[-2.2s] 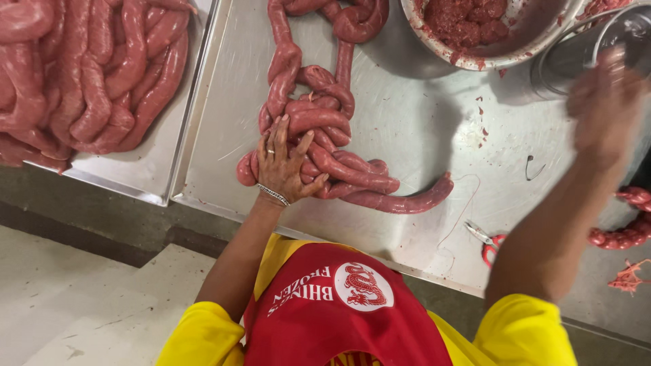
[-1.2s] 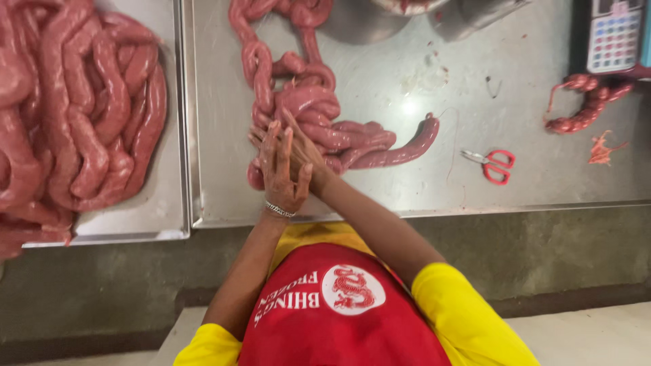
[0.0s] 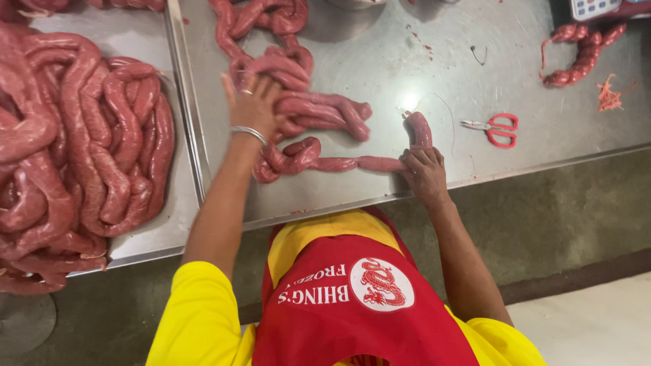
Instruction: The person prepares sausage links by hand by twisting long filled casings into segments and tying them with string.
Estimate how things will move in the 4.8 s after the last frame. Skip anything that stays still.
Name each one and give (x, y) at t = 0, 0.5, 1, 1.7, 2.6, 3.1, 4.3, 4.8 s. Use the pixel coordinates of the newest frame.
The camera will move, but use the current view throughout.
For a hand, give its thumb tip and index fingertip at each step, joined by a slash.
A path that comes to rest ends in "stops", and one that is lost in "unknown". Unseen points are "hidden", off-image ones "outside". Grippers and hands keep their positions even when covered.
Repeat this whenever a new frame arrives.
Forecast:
long filled sausage casing: (295, 107) (324, 102) (318, 115) (310, 118) (318, 116) (326, 115) (252, 115) (230, 94)
thin white string: (451, 122) (451, 122) (451, 122) (451, 122) (451, 122) (451, 122) (427, 179) (414, 158)
left hand: (286, 117)/(278, 79) (316, 120)/(301, 77) (300, 154)/(294, 147) (316, 205)/(303, 190) (310, 195)/(297, 197) (286, 189)/(278, 187) (315, 205)/(289, 196) (375, 184)/(367, 170)
right hand: (401, 169)/(404, 160) (460, 185)/(463, 162) (377, 184)/(376, 171) (383, 179)/(379, 167) (323, 186)/(321, 170) (363, 184)/(374, 153) (448, 176)/(449, 179) (445, 153)/(443, 159)

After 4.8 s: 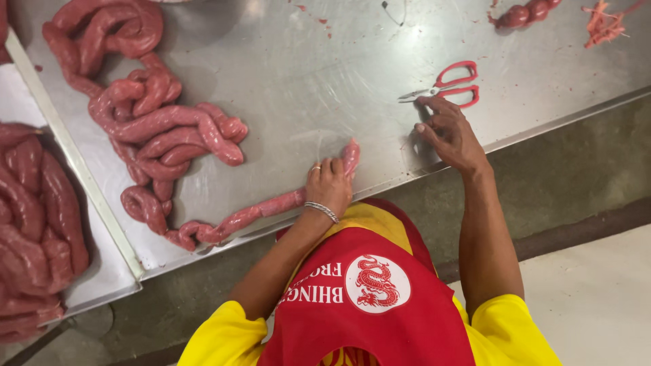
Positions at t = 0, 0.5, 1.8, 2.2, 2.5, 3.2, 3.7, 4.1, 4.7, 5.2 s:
long filled sausage casing: (168, 137) (162, 131) (170, 119) (171, 120) (182, 121) (175, 130) (184, 131) (185, 117) (185, 130) (181, 135)
thin white string: (397, 132) (471, 161) (419, 193) (393, 197) (442, 212) (360, 142) (388, 171) (431, 216) (414, 154) (335, 186)
left hand: (353, 175)/(340, 163) (330, 148)/(347, 148) (348, 142)/(349, 163) (333, 158)/(351, 158) (331, 140)/(334, 153) (348, 160)/(340, 167) (357, 153)/(359, 173) (340, 150)/(349, 159) (341, 162)/(337, 159) (335, 144)/(339, 168)
right hand: (418, 129)/(422, 134) (529, 152)/(516, 149) (485, 249)/(481, 255) (438, 242)/(440, 253) (429, 246)/(428, 251) (374, 133)/(371, 105) (463, 197)/(456, 191) (454, 239)/(452, 238) (455, 141)/(453, 116) (415, 206)/(405, 200)

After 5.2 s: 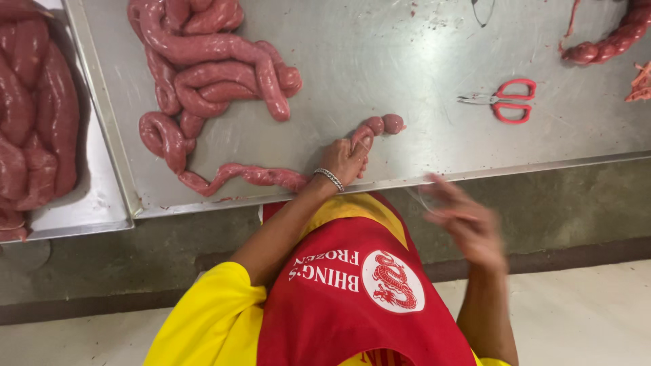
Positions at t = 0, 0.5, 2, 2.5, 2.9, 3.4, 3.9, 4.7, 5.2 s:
long filled sausage casing: (205, 79) (209, 83) (216, 91) (220, 88) (221, 85) (216, 83) (217, 81) (219, 85) (222, 95)
thin white string: (415, 193) (439, 215) (445, 215) (438, 211) (431, 206) (457, 193) (490, 209) (466, 203) (481, 226)
left hand: (370, 138)/(364, 163) (348, 142)/(354, 150) (353, 146)/(358, 160) (358, 160)/(353, 161) (355, 153)/(351, 172) (342, 150)/(347, 163) (340, 177)/(327, 174) (354, 146)/(351, 169) (340, 157)/(339, 166)
right hand: (449, 224)/(442, 216) (438, 240)/(436, 245) (436, 247)/(434, 248) (378, 143)/(381, 114) (461, 228)/(450, 221) (437, 251)/(433, 253) (409, 206)/(428, 179) (513, 222)/(512, 224) (439, 239)/(434, 236)

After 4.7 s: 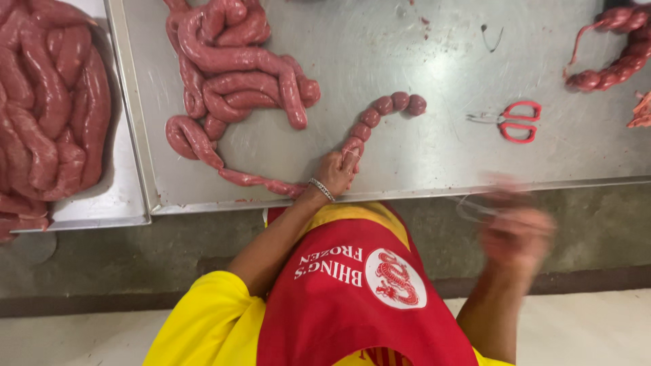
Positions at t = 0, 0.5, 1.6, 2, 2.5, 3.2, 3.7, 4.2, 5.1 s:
thin white string: (463, 206) (474, 236) (458, 206) (410, 230) (411, 179) (391, 191) (433, 231) (445, 162) (437, 218)
left hand: (356, 152)/(352, 174) (342, 163)/(341, 170) (346, 161)/(350, 166) (346, 160)/(347, 165) (359, 175)/(364, 178) (355, 153)/(362, 156) (345, 151)/(348, 156) (357, 172)/(361, 175) (347, 148)/(352, 157)
right hand: (506, 226)/(505, 226) (433, 248)/(428, 245) (492, 215)/(473, 211) (434, 241)/(432, 246) (408, 160)/(428, 122) (417, 221)/(419, 202) (479, 270)/(473, 275) (454, 172)/(468, 137) (451, 239)/(444, 235)

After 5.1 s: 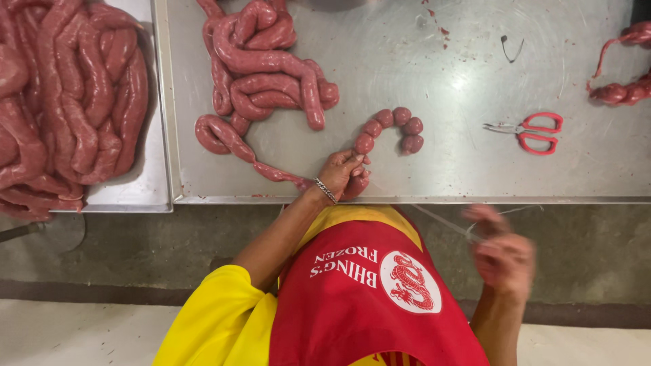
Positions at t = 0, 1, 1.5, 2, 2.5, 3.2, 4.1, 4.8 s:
long filled sausage casing: (257, 86) (263, 90) (239, 105) (217, 92) (213, 88) (246, 110) (248, 113) (258, 108)
thin white string: (448, 224) (442, 215) (430, 157) (409, 174) (404, 159) (425, 165) (468, 152) (427, 159)
left hand: (361, 156)/(365, 164) (339, 202)/(328, 181) (351, 197)/(330, 185) (208, 142)/(172, 132) (181, 147)/(169, 137) (221, 203)/(200, 186) (260, 214)/(249, 188) (285, 196)/(286, 168)
right hand: (462, 245)/(455, 240) (522, 221)/(514, 215) (505, 148)/(504, 136) (416, 177)/(442, 147) (420, 169)/(455, 144) (464, 166)/(513, 148) (462, 157)/(512, 143) (421, 154)/(471, 125)

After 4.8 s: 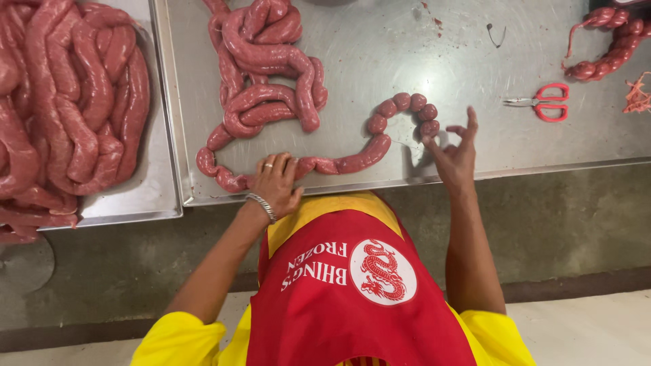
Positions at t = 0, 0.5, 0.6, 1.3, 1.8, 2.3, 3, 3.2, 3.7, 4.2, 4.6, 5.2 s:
long filled sausage casing: (264, 100) (257, 94) (256, 89) (232, 48) (221, 46) (219, 57) (223, 58) (222, 55) (228, 58) (228, 51) (233, 46) (232, 68)
thin white string: (432, 142) (457, 112) (459, 122) (441, 184) (475, 115) (480, 147) (492, 149) (493, 148) (484, 202) (376, 212) (440, 135) (364, 159)
left hand: (295, 187)/(295, 158) (330, 171)/(320, 158) (330, 169)/(323, 153) (320, 82)/(297, 53) (348, 134)/(345, 143) (347, 113)/(352, 119) (348, 108)/(350, 124) (351, 111)/(353, 122) (346, 118)/(346, 136) (340, 116)/(342, 131) (340, 127)/(341, 134) (340, 122)/(337, 144)
right hand: (426, 138)/(473, 107) (459, 108)/(515, 73) (459, 122)/(521, 96) (423, 186)/(473, 173) (420, 130)/(447, 102) (408, 93)/(422, 70) (400, 83)/(408, 55) (361, 105)/(346, 76) (554, 229)/(546, 239) (400, 245)/(405, 263) (449, 180)/(460, 153) (385, 181)/(376, 178)

